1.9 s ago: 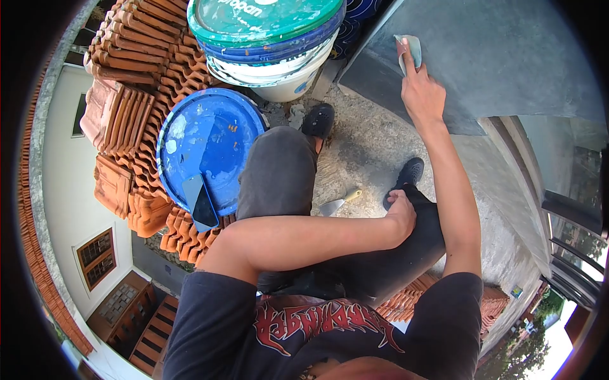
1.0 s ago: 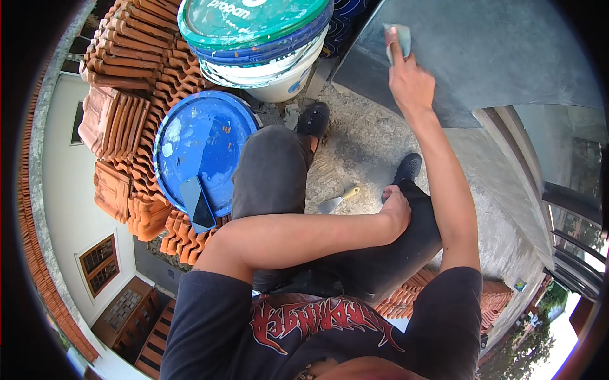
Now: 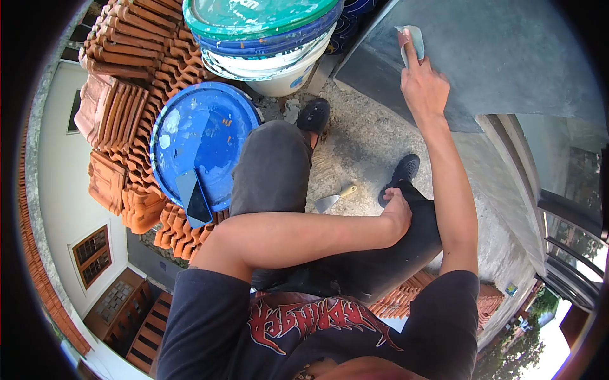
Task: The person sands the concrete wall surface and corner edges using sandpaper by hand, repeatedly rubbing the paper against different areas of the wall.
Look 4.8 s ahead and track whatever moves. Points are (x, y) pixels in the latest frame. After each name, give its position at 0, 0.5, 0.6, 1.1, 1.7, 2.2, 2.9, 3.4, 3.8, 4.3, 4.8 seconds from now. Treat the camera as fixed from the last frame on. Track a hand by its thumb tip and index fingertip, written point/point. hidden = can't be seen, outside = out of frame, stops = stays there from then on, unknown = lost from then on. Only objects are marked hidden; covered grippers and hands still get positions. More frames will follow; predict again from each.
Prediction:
folded piece of sandpaper: (411, 44) (407, 41) (410, 49) (412, 53) (420, 52) (416, 33) (418, 39) (415, 26) (433, 45) (437, 41) (444, 41)
right hand: (409, 70)/(404, 36) (406, 69)/(403, 33) (408, 73)/(404, 37) (415, 74)/(407, 42) (420, 77)/(415, 44) (415, 63)/(413, 28) (417, 68)/(415, 37) (410, 54)/(411, 22) (430, 71)/(428, 42) (435, 68)/(433, 36) (440, 71)/(440, 44)

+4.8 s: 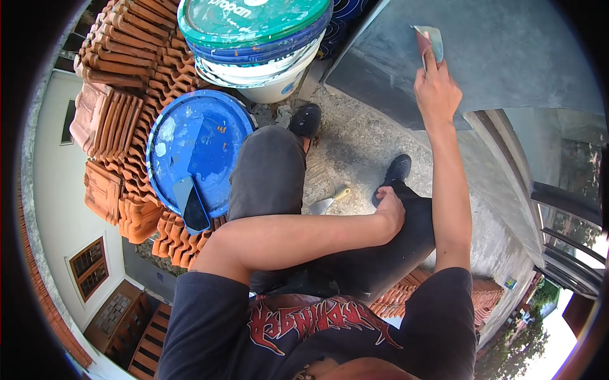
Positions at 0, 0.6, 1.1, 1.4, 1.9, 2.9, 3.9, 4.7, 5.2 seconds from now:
folded piece of sandpaper: (430, 43) (439, 55) (441, 54) (439, 54) (441, 58) (424, 52) (412, 36) (434, 47) (418, 11)
right hand: (427, 72)/(426, 46) (434, 81)/(433, 48) (436, 80)/(435, 49) (431, 78)/(430, 48) (433, 80)/(434, 57) (422, 75)/(419, 45) (410, 63)/(407, 33) (429, 72)/(426, 41) (417, 44)/(412, 8)

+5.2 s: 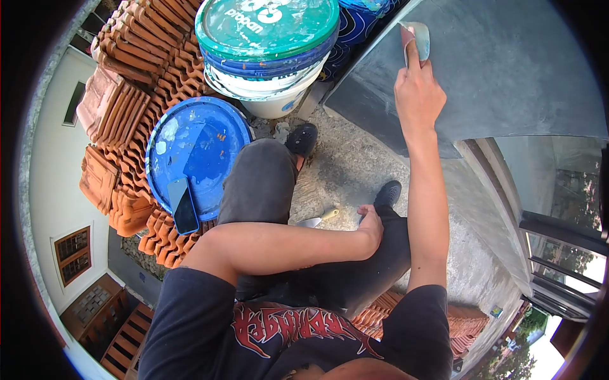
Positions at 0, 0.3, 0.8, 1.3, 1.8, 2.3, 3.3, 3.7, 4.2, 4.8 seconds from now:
folded piece of sandpaper: (416, 41) (415, 42) (423, 38) (423, 33) (398, 67) (406, 62) (424, 68) (434, 70) (431, 72) (426, 70)
right hand: (412, 73)/(410, 38) (410, 73)/(409, 36) (411, 65)/(413, 30) (409, 61)/(414, 32) (393, 92)/(392, 60) (400, 86)/(397, 57) (416, 94)/(416, 66) (421, 97)/(425, 69) stops

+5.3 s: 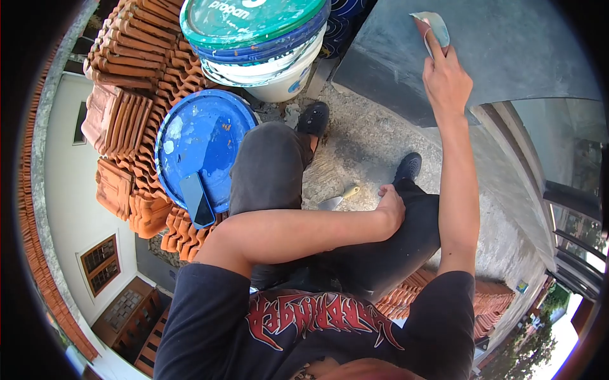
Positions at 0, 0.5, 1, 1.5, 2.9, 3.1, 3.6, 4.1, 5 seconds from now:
folded piece of sandpaper: (432, 30) (441, 35) (449, 53) (449, 54) (458, 43) (449, 27) (437, 48) (409, 52) (374, 17)
right hand: (437, 61)/(429, 32) (439, 64)/(434, 35) (443, 76)/(442, 54) (445, 77)/(441, 51) (446, 66)/(451, 49) (437, 53)/(441, 35) (429, 73)/(428, 48) (411, 77)/(402, 48) (383, 49)/(366, 17)

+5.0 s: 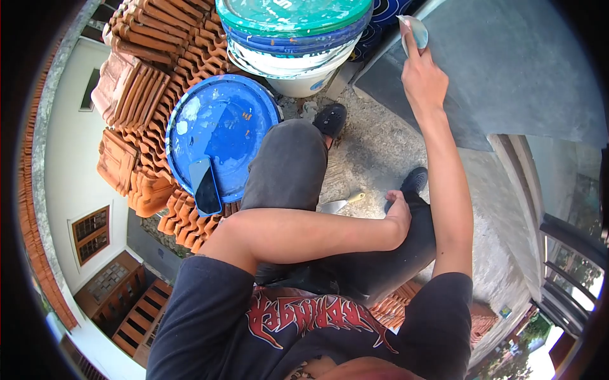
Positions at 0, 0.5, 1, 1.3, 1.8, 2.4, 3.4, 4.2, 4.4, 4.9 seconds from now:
folded piece of sandpaper: (415, 32) (413, 43) (401, 55) (400, 56) (410, 52) (399, 63) (405, 65) (403, 72) (406, 72) (398, 65)
left hand: (387, 223)/(392, 210) (390, 224)/(394, 211) (388, 227)/(395, 213) (387, 225)/(393, 212) (388, 225)/(394, 212) (392, 226)/(397, 216) (422, 62)/(411, 51) (424, 60)/(409, 50) (423, 59)/(410, 50) (419, 53)/(403, 43)
right hand: (417, 65)/(407, 31) (420, 68)/(408, 36) (413, 76)/(398, 47) (410, 78)/(396, 49) (416, 74)/(403, 46) (411, 85)/(401, 55) (415, 177)/(430, 140) (412, 182)/(415, 155) (408, 181)/(410, 155) (388, 192)/(404, 155)

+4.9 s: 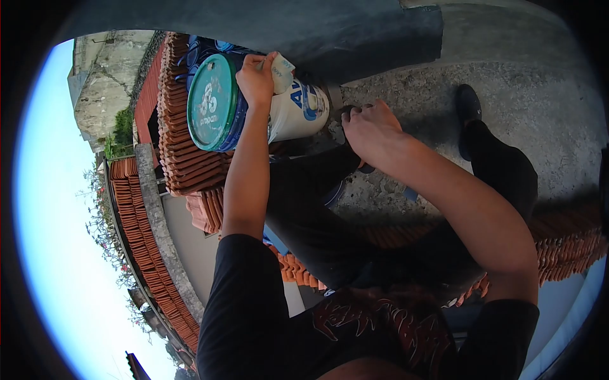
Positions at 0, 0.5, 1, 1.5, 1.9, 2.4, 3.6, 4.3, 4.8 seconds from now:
folded piece of sandpaper: (282, 73) (281, 73) (286, 71) (293, 66) (288, 68) (295, 63) (300, 64) (289, 75) (294, 76)
left hand: (276, 53)/(266, 61) (274, 53)/(264, 61) (280, 50)/(269, 58) (284, 46)/(272, 55) (281, 47)/(269, 55) (288, 42)/(274, 51) (291, 43)/(278, 50) (283, 52)/(270, 59) (289, 53)/(277, 60)
right hand: (366, 157)/(354, 116) (368, 152)/(357, 117) (368, 161)/(355, 117) (364, 150)/(355, 119) (362, 147)/(355, 121) (372, 146)/(358, 122) (369, 149)/(366, 122) (371, 163)/(362, 119) (372, 163)/(362, 119)

